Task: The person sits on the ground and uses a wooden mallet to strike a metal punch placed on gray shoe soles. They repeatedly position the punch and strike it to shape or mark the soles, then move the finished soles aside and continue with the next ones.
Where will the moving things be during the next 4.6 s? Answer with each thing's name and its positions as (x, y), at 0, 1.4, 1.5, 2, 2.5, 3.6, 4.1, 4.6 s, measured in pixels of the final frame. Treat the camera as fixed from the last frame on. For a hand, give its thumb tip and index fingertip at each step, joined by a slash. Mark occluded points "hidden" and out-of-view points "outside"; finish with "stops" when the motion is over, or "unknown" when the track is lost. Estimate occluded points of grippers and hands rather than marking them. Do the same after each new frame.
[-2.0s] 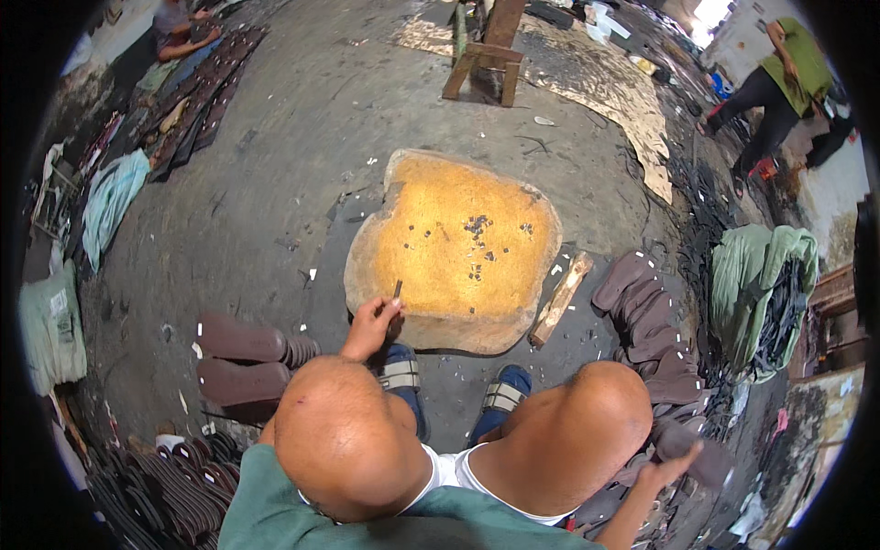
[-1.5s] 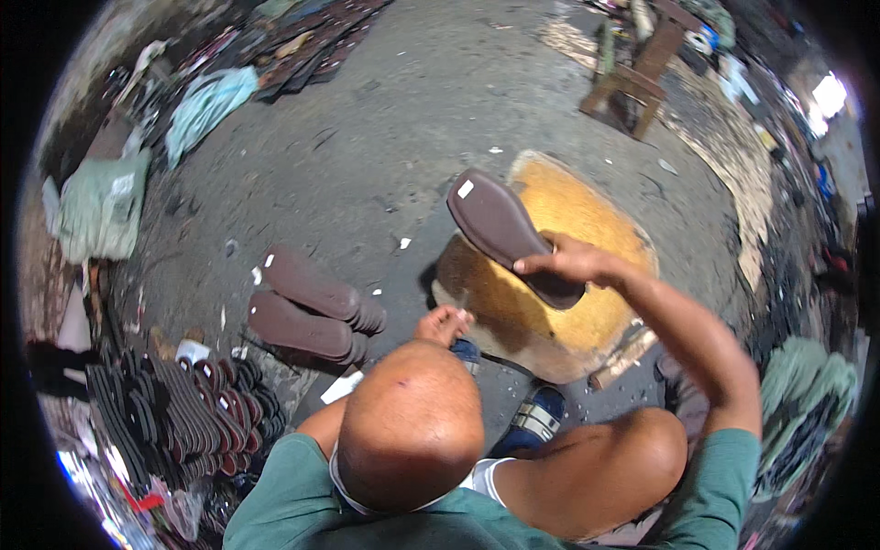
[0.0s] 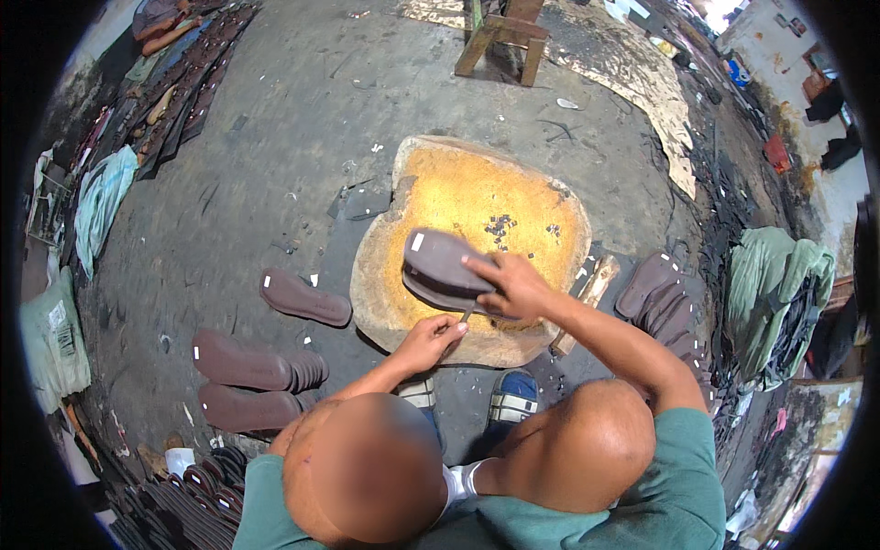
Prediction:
wooden mallet: (588, 300) (588, 300) (588, 300) (588, 300) (618, 294) (559, 266) (553, 263) (494, 253)
metal punch: (462, 320) (456, 297) (451, 293) (420, 242) (422, 256) (424, 259) (418, 254) (433, 260)
gray shoe sole: (457, 263) (479, 205) stops
gray shoe sole: (451, 285) (466, 246) stops
gray shoe sole: (451, 297) (469, 290) stops
left hand: (462, 326)/(460, 336) (456, 287)/(457, 284) (460, 297)/(461, 292) (430, 251)/(434, 248) (432, 267)/(432, 265) (431, 269)/(428, 268) (427, 263)/(429, 263) (438, 276)/(432, 268)
right hand: (485, 298)/(463, 258) (470, 306)/(464, 310) (472, 316)/(468, 314) (593, 297)/(614, 293) (609, 320)/(601, 315) (577, 294)/(544, 294) (566, 300)/(547, 286) (528, 312)/(540, 264)

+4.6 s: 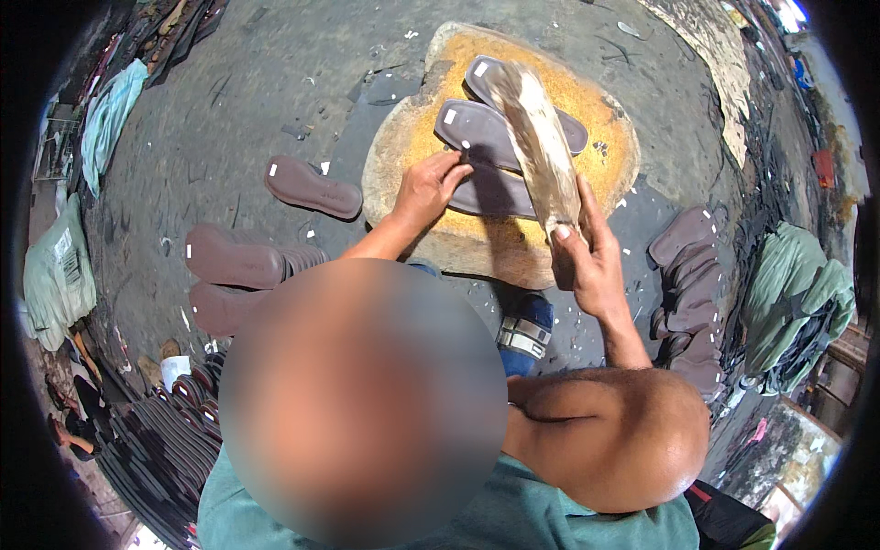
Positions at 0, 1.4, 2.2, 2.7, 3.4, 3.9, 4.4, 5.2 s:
wooden mallet: (540, 151) (567, 157) (529, 192) (591, 147) (532, 98) (583, 174) (651, 179) (584, 132)
metal punch: (465, 154) (464, 106) (456, 114) (483, 63) (499, 81) (459, 36) (549, 96) (557, 114)
left hand: (468, 172)/(463, 163) (472, 116)/(469, 113) (460, 103)/(459, 105) (493, 72)/(492, 70) (500, 90)/(499, 81) (472, 38)/(475, 45) (555, 108)/(544, 107) (565, 127)/(562, 116)
right hand: (569, 229)/(590, 178) (568, 224)/(590, 188) (543, 255)/(557, 216) (589, 213)/(612, 184) (545, 165)/(568, 128) (586, 234)/(608, 202) (632, 232)/(659, 210) (586, 197)/(612, 165)

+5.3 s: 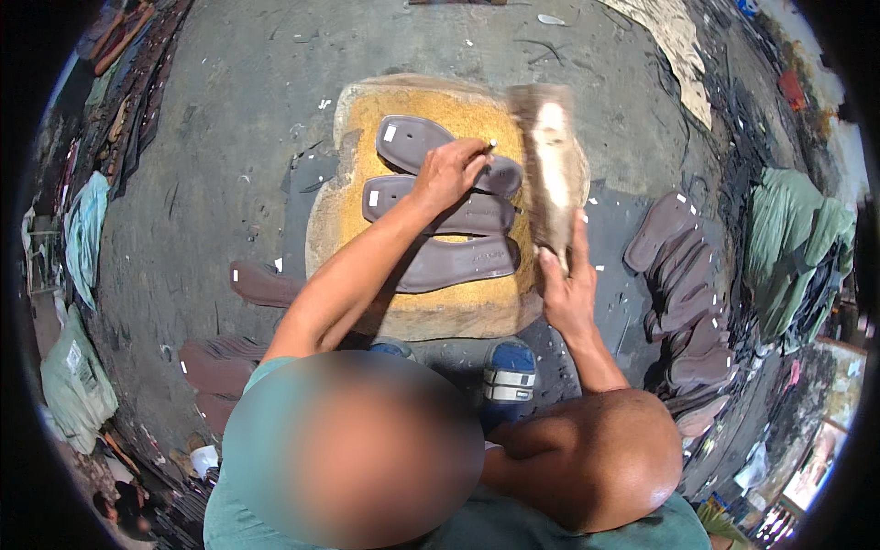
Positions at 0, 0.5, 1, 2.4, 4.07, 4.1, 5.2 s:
wooden mallet: (550, 176) (543, 219) (565, 199) (549, 190) (488, 242) (497, 242) (607, 170)
metal punch: (487, 151) (472, 150) (480, 157) (458, 180) (458, 230) (463, 231) (469, 228)
left hand: (489, 160)/(482, 151) (478, 152)/(475, 154) (487, 169)/(479, 164) (465, 193)/(460, 191) (464, 244)/(460, 231) (467, 238)/(462, 226) (477, 244)/(466, 235)
right hand: (541, 255)/(568, 208) (552, 274)/(574, 237) (567, 264)/(591, 222) (558, 275)/(588, 220) (512, 314)/(528, 267) (516, 310)/(535, 263) (600, 307)/(634, 231)

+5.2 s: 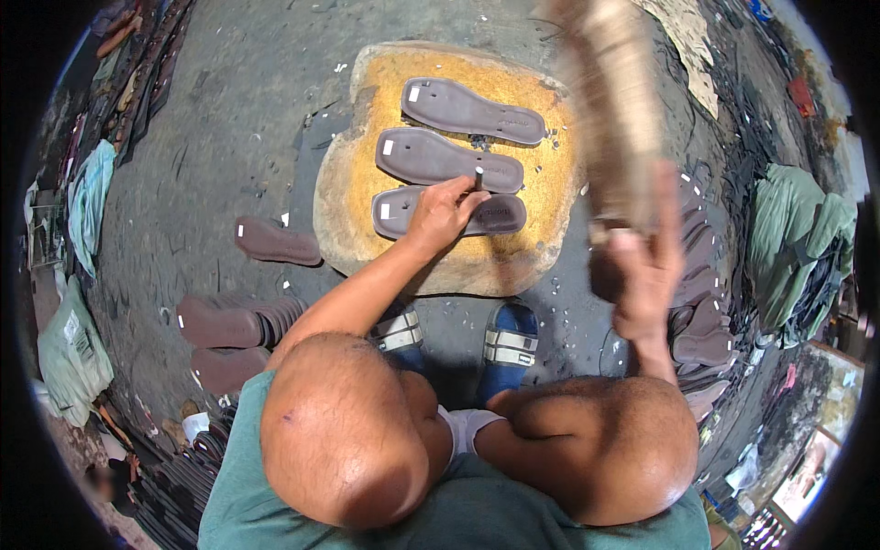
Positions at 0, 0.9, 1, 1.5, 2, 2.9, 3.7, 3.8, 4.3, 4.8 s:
wooden mallet: (615, 124) (539, 208) (549, 193) (765, 253) (522, 233) (588, 297) stops
metal punch: (478, 181) (470, 195) (468, 193) (477, 209) (468, 201) (444, 307) (443, 320) (438, 317) (392, 281) (241, 381)
gray shoe sole: (278, 242) (278, 242) (278, 242) (278, 242) (278, 242) (278, 242) (278, 242) (278, 242) (278, 242) (219, 253)
gray shoe sole: (450, 213) (450, 213) (450, 213) (450, 213) (450, 213) (427, 184) (695, 195) (669, 206) stops
left hand: (485, 197)/(474, 189) (478, 208)/(472, 209) (476, 207)/(470, 208) (478, 223)/(470, 212) (468, 201)/(468, 199) (454, 322)/(445, 316) (442, 321)/(435, 320) (437, 315)/(430, 318) (398, 296)/(403, 299) (245, 385)/(253, 368)
right hand: (610, 243)/(641, 176) (551, 271)/(570, 229) (557, 262)/(578, 219) (709, 284)/(684, 211) (537, 290)/(553, 250) (463, 217)/(440, 178) (646, 204)/(682, 206) (671, 226)/(700, 245) (384, 221)/(350, 179) (256, 289)/(241, 229)

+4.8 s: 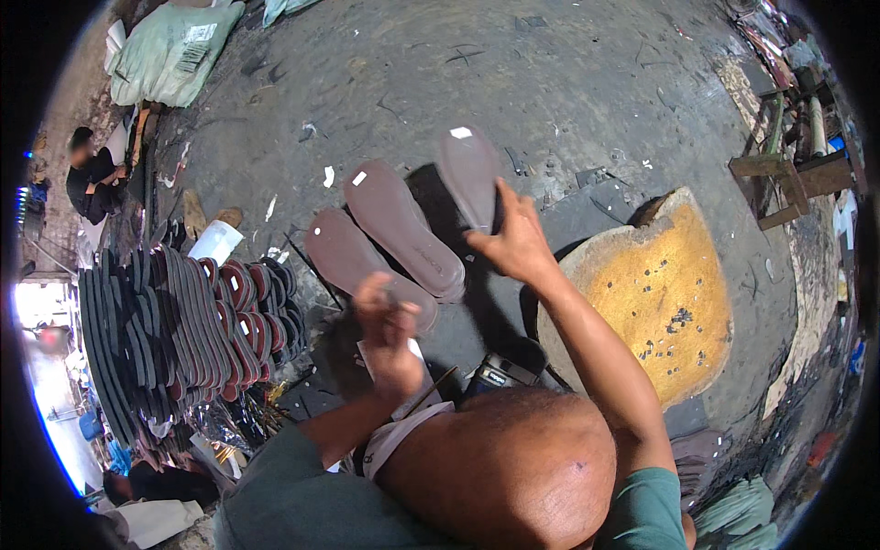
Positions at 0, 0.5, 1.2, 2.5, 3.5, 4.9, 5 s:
metal punch: (390, 301) (367, 280) (539, 288) (622, 361) (620, 364) (631, 362) (641, 342)
gray shoe sole: (472, 179) (401, 216) (651, 326) (688, 302) (714, 283) (716, 292) (716, 292)
gray shoe sole: (401, 227) (381, 235) (649, 337) (678, 313) (688, 298) stops
gray shoe sole: hidden (369, 253) (636, 342) (667, 315) (661, 326) stops
left hand: (396, 313)/(411, 302) (357, 272)/(374, 268) (537, 294)/(534, 299) (622, 366)/(611, 372) (624, 366)/(615, 375) (640, 353)/(635, 348) (648, 344)/(643, 341)
right hand: (468, 242)/(502, 185) (391, 255)/(430, 226) (632, 374)/(664, 344) (664, 349)/(692, 308) (702, 309)/(722, 288) (616, 389)/(617, 383) (620, 394)/(623, 386)

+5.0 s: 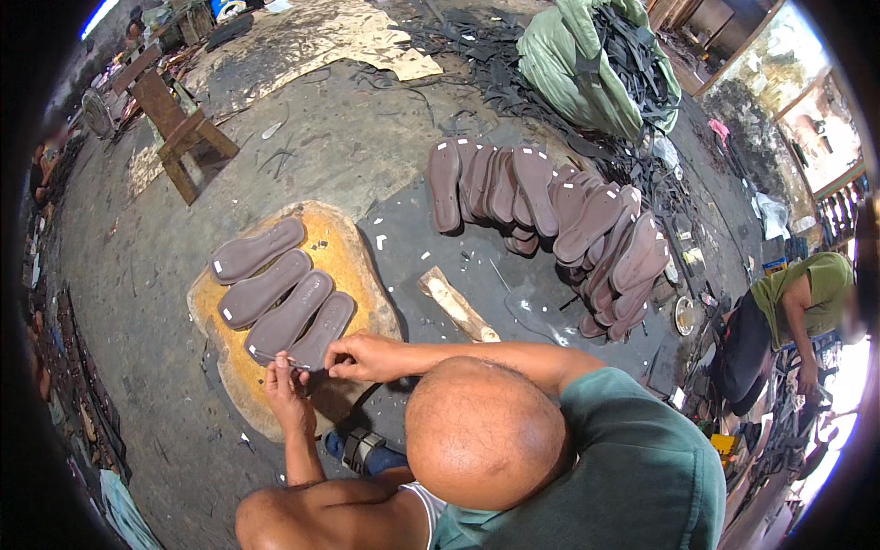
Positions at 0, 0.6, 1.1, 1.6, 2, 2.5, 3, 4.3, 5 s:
wooden mallet: (457, 307) (457, 307) (457, 307) (417, 210) (365, 187) (360, 197) (347, 350) (238, 238) (326, 332)
metal punch: (286, 363) (309, 360) (281, 391) (272, 385) (270, 386) (268, 384) (280, 361) (292, 362) (236, 375)
left hand: (283, 358)/(289, 355) (301, 360)/(310, 355) (284, 388)/(294, 386) (272, 381)/(283, 382) (273, 383)/(283, 384) (270, 379)/(283, 383) (281, 361)/(288, 362) (299, 367)/(292, 364) (250, 369)/(257, 366)
right hand: (334, 376)/(332, 367) (347, 376)/(348, 370) (472, 341)/(486, 298) (448, 234)/(419, 246) (415, 237)/(359, 211) (402, 235)/(368, 234) (394, 369)/(374, 329) (282, 309)/(265, 263) (375, 349)/(352, 318)

